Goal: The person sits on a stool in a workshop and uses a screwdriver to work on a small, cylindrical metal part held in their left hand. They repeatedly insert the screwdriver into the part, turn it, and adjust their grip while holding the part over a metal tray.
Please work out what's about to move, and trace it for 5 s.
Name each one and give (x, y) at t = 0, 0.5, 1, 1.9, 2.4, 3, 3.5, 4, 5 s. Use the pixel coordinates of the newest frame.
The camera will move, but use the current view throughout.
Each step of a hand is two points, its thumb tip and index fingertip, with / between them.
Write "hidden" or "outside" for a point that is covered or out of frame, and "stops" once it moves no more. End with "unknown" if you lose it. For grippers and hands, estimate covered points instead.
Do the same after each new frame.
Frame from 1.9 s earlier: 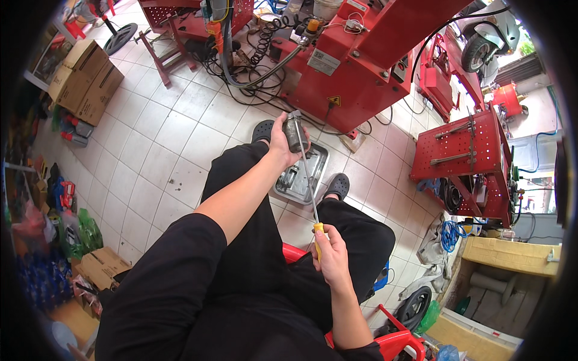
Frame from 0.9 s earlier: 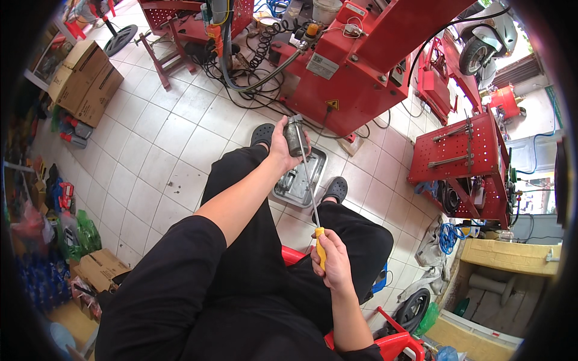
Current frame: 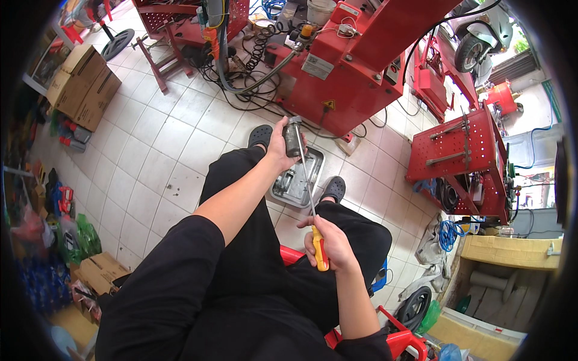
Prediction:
gray cylindrical metal motor part: (293, 137) (289, 136) (292, 140) (293, 142) (295, 143) (298, 145) (300, 145) stops
left hand: (284, 118)/(298, 130) (281, 117)/(294, 130) (287, 120)/(297, 132) (291, 122)/(300, 135) (293, 122)/(301, 135) (296, 123)/(304, 134) (300, 125)/(307, 134) stops
right hand: (319, 217)/(303, 227) (309, 186)/(305, 199) (306, 186)/(299, 195) (302, 181)/(296, 187) (301, 179)/(295, 186) (303, 177)/(296, 181) (304, 176)/(301, 181) (305, 175)/(301, 178) (306, 173)/(302, 175)

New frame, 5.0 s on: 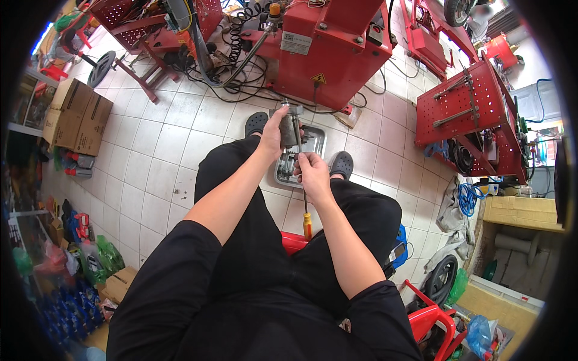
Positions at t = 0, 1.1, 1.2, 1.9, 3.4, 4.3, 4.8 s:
gray cylindrical metal motor part: (290, 126) (283, 122) (282, 120) (276, 118) (284, 126) stops
long yellow-handled screwdriver: (303, 178) (325, 174) (329, 170) (339, 160) (315, 170) (326, 177) (326, 172)
left hand: (283, 107)/(295, 114) (269, 103)/(289, 114) (267, 101)/(286, 112) (263, 99)/(282, 109) (272, 106)/(290, 116) stops
right hand: (299, 154)/(297, 157) (328, 144)/(327, 150) (335, 142)/(332, 148) (326, 164)/(331, 166) (318, 174)/(320, 172) (335, 184)/(334, 184) (333, 178)/(333, 178)

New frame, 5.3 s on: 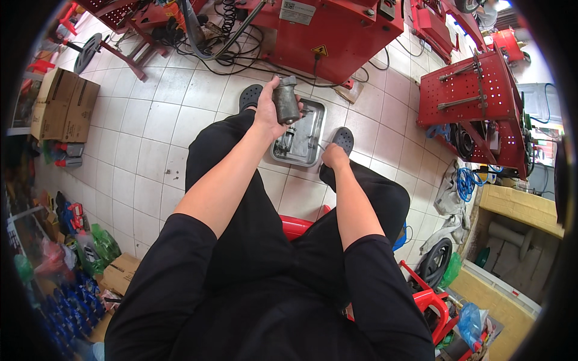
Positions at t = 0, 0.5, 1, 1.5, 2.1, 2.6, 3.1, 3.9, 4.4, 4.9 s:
long yellow-handled screwdriver: (322, 148) (322, 157) (322, 150) (321, 151) (320, 155) (318, 158) (322, 158) (321, 160) (316, 153) (313, 149)
right hand: (328, 153)/(330, 151) (331, 163)/(331, 162) (330, 156)/(330, 155) (328, 158)/(330, 155) (329, 164)/(330, 162) (330, 166)/(329, 165) (333, 162)/(333, 159) (333, 161)/(332, 157) (324, 156)/(324, 154) (320, 154)/(320, 153)

